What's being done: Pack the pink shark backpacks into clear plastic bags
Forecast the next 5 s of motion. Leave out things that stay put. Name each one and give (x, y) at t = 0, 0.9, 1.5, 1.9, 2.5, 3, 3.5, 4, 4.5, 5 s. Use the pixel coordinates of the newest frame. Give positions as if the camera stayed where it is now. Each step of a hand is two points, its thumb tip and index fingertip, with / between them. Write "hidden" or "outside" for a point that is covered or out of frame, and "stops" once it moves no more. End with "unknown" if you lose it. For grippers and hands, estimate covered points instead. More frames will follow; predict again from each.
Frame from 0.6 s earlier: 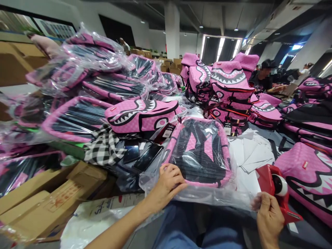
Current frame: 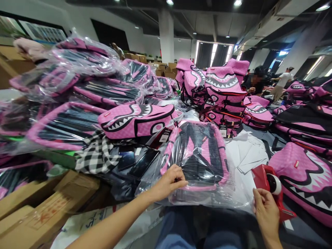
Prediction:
clear plastic bag: (195, 166) (194, 166) (194, 163) (193, 164) (193, 163) (195, 162) (194, 159) (195, 161) (196, 163) (195, 164)
left hand: (189, 182)/(182, 188) (188, 178)/(182, 188) (189, 178)/(181, 188) (190, 181)/(180, 189) (190, 180)/(179, 188) (189, 176)/(181, 186) (190, 175)/(181, 186) (168, 180)/(166, 182) (172, 176)/(164, 183) (172, 176)/(166, 183)
right hand: (254, 189)/(256, 193) (255, 189)/(258, 192) (275, 201)/(275, 203) (294, 206)/(287, 211) (289, 230)/(293, 244) (210, 192)/(221, 195) (207, 183)/(212, 181) (199, 189)/(208, 186) (296, 208)/(300, 214) (292, 207)/(293, 216)

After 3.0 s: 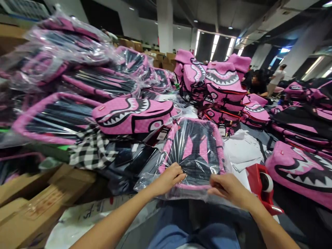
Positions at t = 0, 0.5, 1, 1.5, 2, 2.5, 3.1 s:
left hand: (187, 174)/(178, 183) (187, 173)/(178, 183) (166, 177)/(164, 179) (170, 174)/(162, 180) (170, 174)/(164, 180) unknown
right hand: (206, 190)/(217, 193) (203, 180)/(209, 179) (196, 186)/(204, 183) (284, 205)/(286, 209) (280, 204)/(280, 211) (230, 202)/(229, 212) (176, 173)/(178, 166)

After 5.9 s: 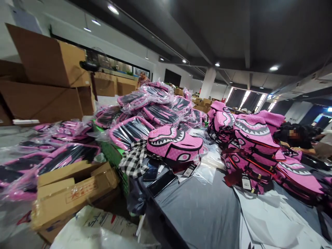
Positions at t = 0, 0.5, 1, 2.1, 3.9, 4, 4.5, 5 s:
pink shark backpack: (175, 145) (175, 145) (178, 143) (212, 213) (213, 189) (214, 190) (212, 194) (214, 198)

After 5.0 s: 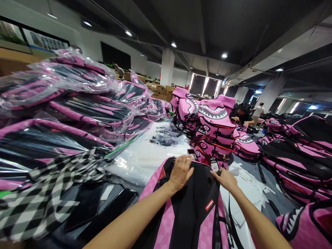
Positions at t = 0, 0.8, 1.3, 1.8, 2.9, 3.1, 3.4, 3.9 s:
pink shark backpack: (186, 206) (182, 208) (187, 210) (179, 223) (178, 231) (178, 239) (180, 228) (185, 212)
left hand: (191, 168)/(193, 160) (221, 191)/(223, 173) (219, 188)/(218, 191) outside (172, 186)/(176, 172) (171, 195)/(175, 184) (183, 179)/(181, 168) (191, 189)/(182, 174)
right hand: (214, 169)/(220, 172) (232, 197)/(238, 199) (246, 183)/(244, 182) (200, 170)/(201, 163) (196, 188)/(194, 177) (196, 196)/(193, 185) (192, 177)/(192, 173) (201, 168)/(197, 162)

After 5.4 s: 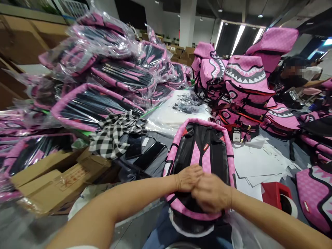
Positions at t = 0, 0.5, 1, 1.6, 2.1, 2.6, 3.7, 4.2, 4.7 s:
pink shark backpack: (200, 166) (197, 166) (198, 177) (191, 148) (190, 141) (189, 137) (191, 209) stops
clear plastic bag: hidden hidden hidden hidden (178, 117) (177, 111) (189, 139) (181, 149) (177, 164)
left hand: (200, 180)/(202, 179) (208, 164)/(209, 151) (183, 167)/(184, 164) (202, 155)/(200, 141) unknown
right hand: (197, 197)/(192, 193) (189, 204)/(193, 204) (195, 160)/(191, 162) (192, 130)/(194, 133) (184, 119)/(187, 120) (200, 93)/(199, 100) (230, 139)/(225, 140) (215, 167)/(212, 169) (176, 181)/(183, 182)

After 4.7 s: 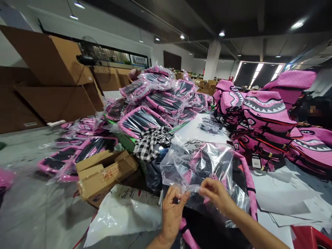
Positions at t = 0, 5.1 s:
left hand: (187, 189)/(180, 202) (190, 238)/outside

